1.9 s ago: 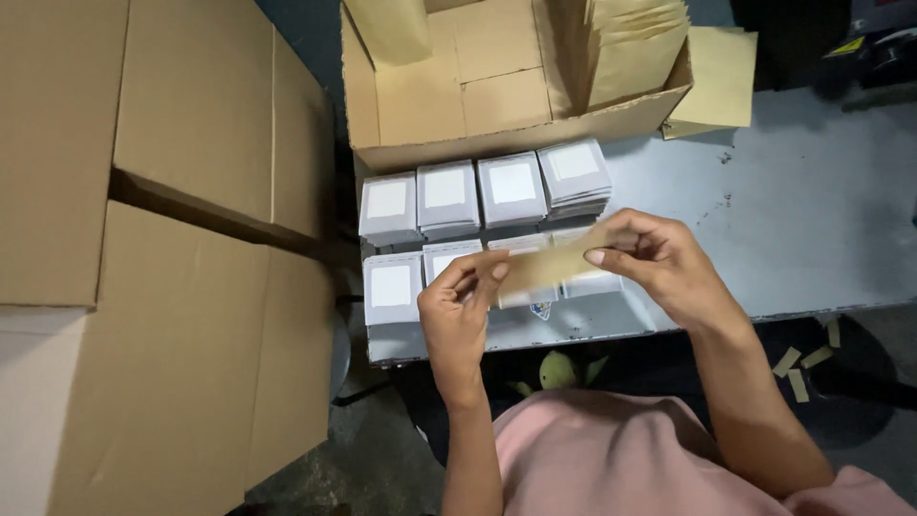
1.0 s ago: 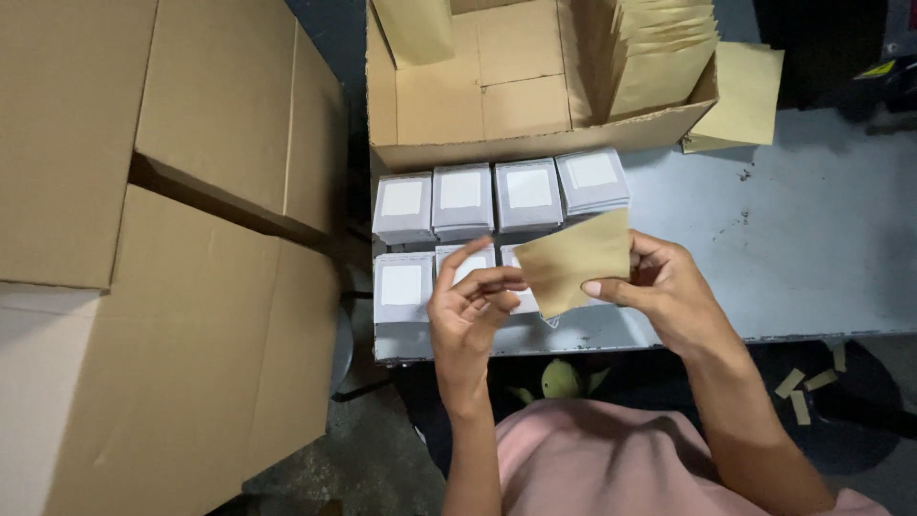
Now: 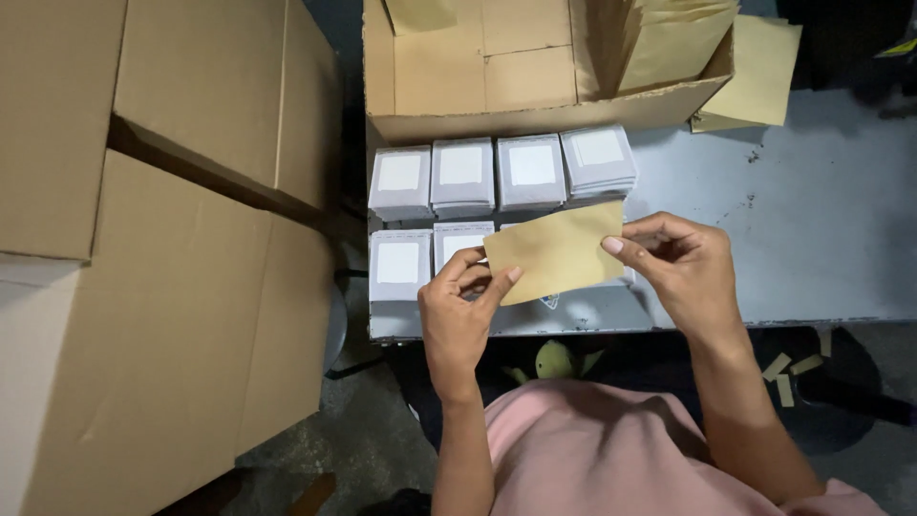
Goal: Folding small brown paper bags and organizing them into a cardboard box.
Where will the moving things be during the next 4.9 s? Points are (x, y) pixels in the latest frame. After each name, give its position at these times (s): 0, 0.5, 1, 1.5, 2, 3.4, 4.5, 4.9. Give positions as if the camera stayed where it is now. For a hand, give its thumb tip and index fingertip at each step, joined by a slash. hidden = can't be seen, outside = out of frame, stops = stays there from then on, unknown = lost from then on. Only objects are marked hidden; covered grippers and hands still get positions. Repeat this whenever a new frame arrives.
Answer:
small brown paper bag: (555, 252) (550, 258) (554, 262) (563, 248) (567, 270) (582, 229) (446, 266) (393, 274)
left hand: (515, 272)/(501, 263) (517, 274)/(503, 267) (515, 279)/(499, 266) (518, 270)/(506, 266) (523, 277)/(512, 263) (486, 265)/(449, 222) (468, 282)/(384, 223) (405, 286)/(332, 244)
right hand: (610, 245)/(614, 237) (607, 252)/(633, 219) (597, 258)/(611, 234) (604, 246)/(623, 237) (617, 264)/(603, 270) (640, 245)/(627, 214) (559, 290)/(551, 284) (532, 298)/(518, 270)

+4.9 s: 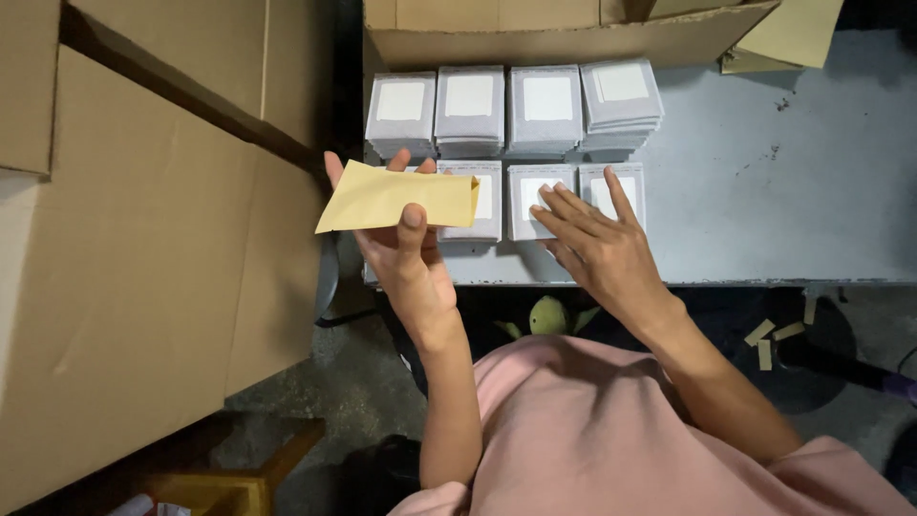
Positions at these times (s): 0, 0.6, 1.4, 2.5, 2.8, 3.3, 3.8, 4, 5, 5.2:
small brown paper bag: (398, 198) (412, 194) (462, 196) (499, 202) (498, 205) (618, 176) (609, 163) (602, 165) (580, 177) (566, 186)
white square sachet: (540, 199) (590, 176) (583, 221) hidden hidden hidden hidden hidden hidden hidden
left hand: (414, 206)/(328, 163) (428, 204)/(342, 156) (460, 198)/(413, 158) (529, 206)/(434, 164) (518, 213)/(441, 166) (593, 239)/(572, 204) (571, 227)/(584, 238) (556, 217)/(557, 210) (532, 172)/(508, 131) (525, 151)/(513, 137)
right hand: (543, 239)/(531, 207) (634, 179)/(624, 175) (571, 221)/(599, 220) (562, 235)/(524, 223) (539, 256)/(533, 216) (677, 149)/(708, 113) (680, 90)/(675, 57) (688, 88)/(652, 60) (594, 226)/(584, 132) (602, 178)/(578, 110)

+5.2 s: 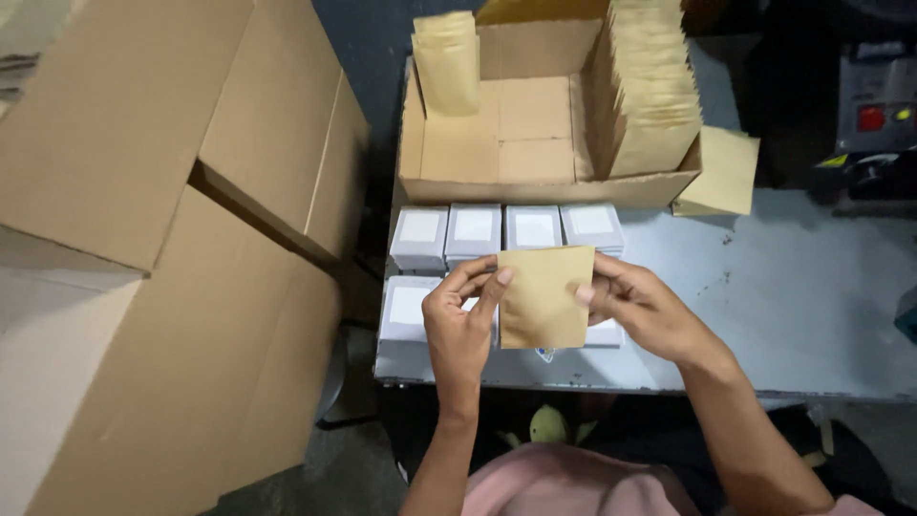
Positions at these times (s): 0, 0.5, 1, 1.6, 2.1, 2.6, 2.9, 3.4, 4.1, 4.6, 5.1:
small brown paper bag: (545, 297) (537, 194) (470, 91) (449, 82) (451, 88) stops
left hand: (510, 270)/(503, 260) (498, 200)/(495, 192) (440, 95)/(430, 71) (426, 95)/(411, 61) (429, 98)/(411, 60) (428, 98)/(398, 46) (461, 145)/(434, 97) (527, 214)/(512, 178) (568, 261)/(557, 224) (555, 263)/(563, 239) (551, 261)/(563, 240)
right hand: (570, 291)/(552, 243) (569, 190)/(578, 162) (510, 63)/(511, 46) (479, 56)/(475, 46) (484, 72)/(481, 55) (496, 70)/(494, 54) (619, 103)/(619, 67) (725, 197)/(730, 171) (728, 209)/(714, 197) (719, 215)/(711, 207) (725, 220)/(713, 209)

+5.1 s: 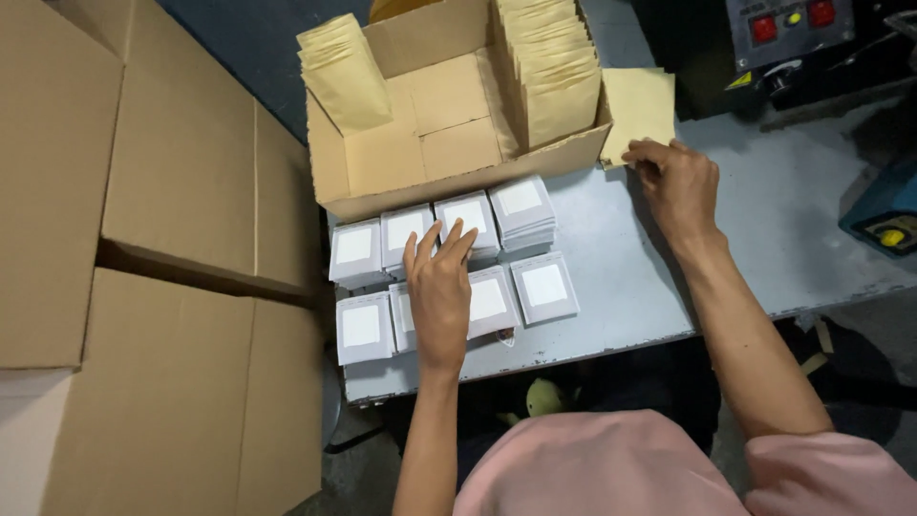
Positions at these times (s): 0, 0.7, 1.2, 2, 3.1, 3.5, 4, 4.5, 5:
small brown paper bag: (638, 112) (540, 259) (509, 288) (498, 272) (477, 301) (479, 298) stops
left hand: (468, 255)/(475, 232) (524, 268)/(510, 250) (435, 298)/(446, 261) (480, 317)/(438, 271) (451, 316)/(442, 314) (455, 319)/(446, 315) (454, 320)/(445, 316) (459, 321)/(444, 313) (463, 319)/(449, 314)
right hand: (644, 167)/(629, 159) (580, 256)/(581, 210) (545, 272)/(537, 270) (512, 304)/(504, 275) (514, 295)/(514, 276) (519, 292)/(525, 256) (525, 290)/(542, 261) (528, 294)/(544, 268) (516, 293)/(525, 268)

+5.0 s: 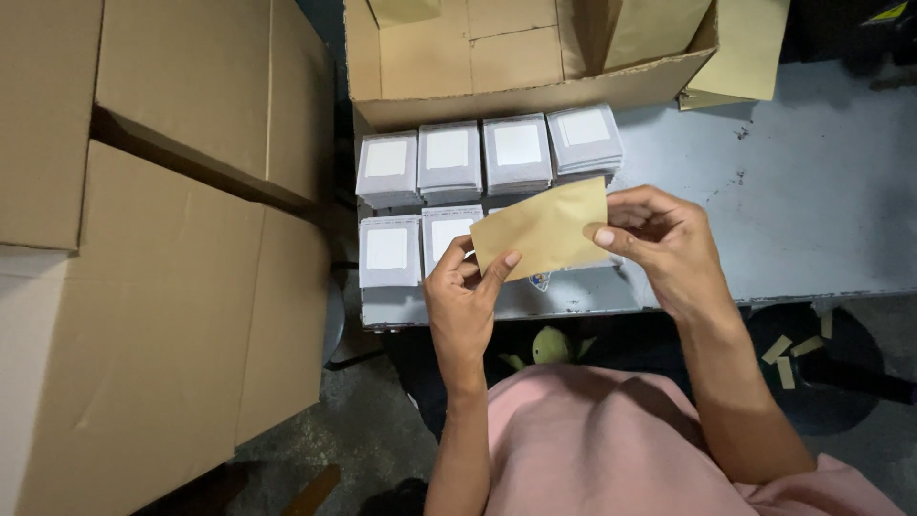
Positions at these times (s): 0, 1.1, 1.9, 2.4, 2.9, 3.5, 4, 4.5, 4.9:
small brown paper bag: (540, 231) (549, 218) (545, 205) (468, 229) (456, 217) (376, 229) (418, 225) (448, 227) (463, 230)
white square sachet: hidden (497, 275) (497, 275) (497, 275) (497, 275) (504, 254) (569, 216) (544, 253) (539, 256)
left hand: (518, 256)/(500, 248) (488, 229)/(483, 214) (473, 230)/(444, 187) (491, 237)/(409, 173) (494, 240)/(393, 184) (392, 233)/(311, 209) (443, 229)/(360, 204) (460, 232)/(398, 201) (494, 240)/(404, 203)
right hand: (582, 235)/(595, 207) (617, 209)/(585, 216) (615, 203)/(592, 213) (518, 279)/(497, 248) (518, 278)/(501, 241) (517, 277)/(494, 259) (593, 222)/(599, 197) (545, 241)/(579, 244) (539, 237)/(555, 241)

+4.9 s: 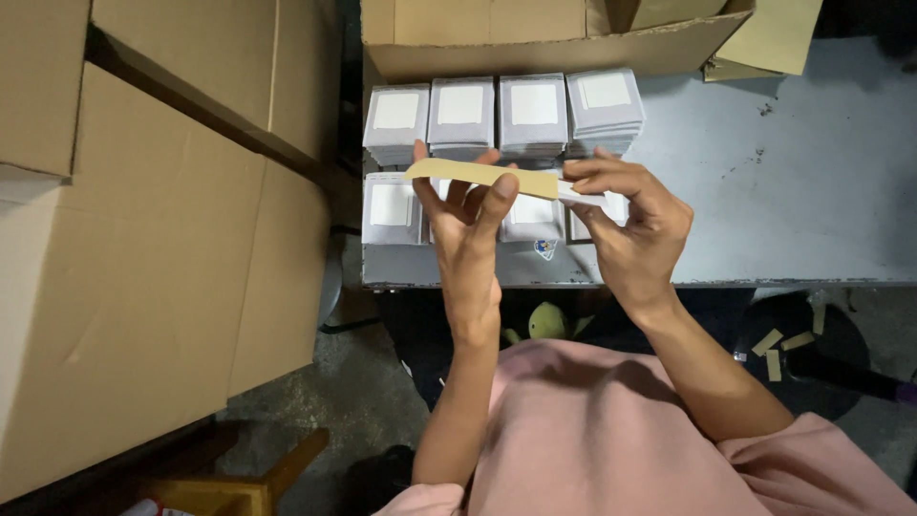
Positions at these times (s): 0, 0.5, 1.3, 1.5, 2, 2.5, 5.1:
small brown paper bag: (483, 176) (493, 181) (596, 142) (581, 167) (554, 174) (536, 166) outside
left hand: (518, 183)/(421, 148) (519, 177)/(432, 155) (565, 209)/(555, 210) (522, 201)/(530, 213) (502, 217)/(503, 208) (551, 221)/(497, 165) outside
right hand: (561, 189)/(578, 192) (558, 203)/(542, 179) (639, 131)/(636, 129) (632, 157)/(626, 158) (635, 144)/(594, 157) (580, 174)/(565, 147) outside

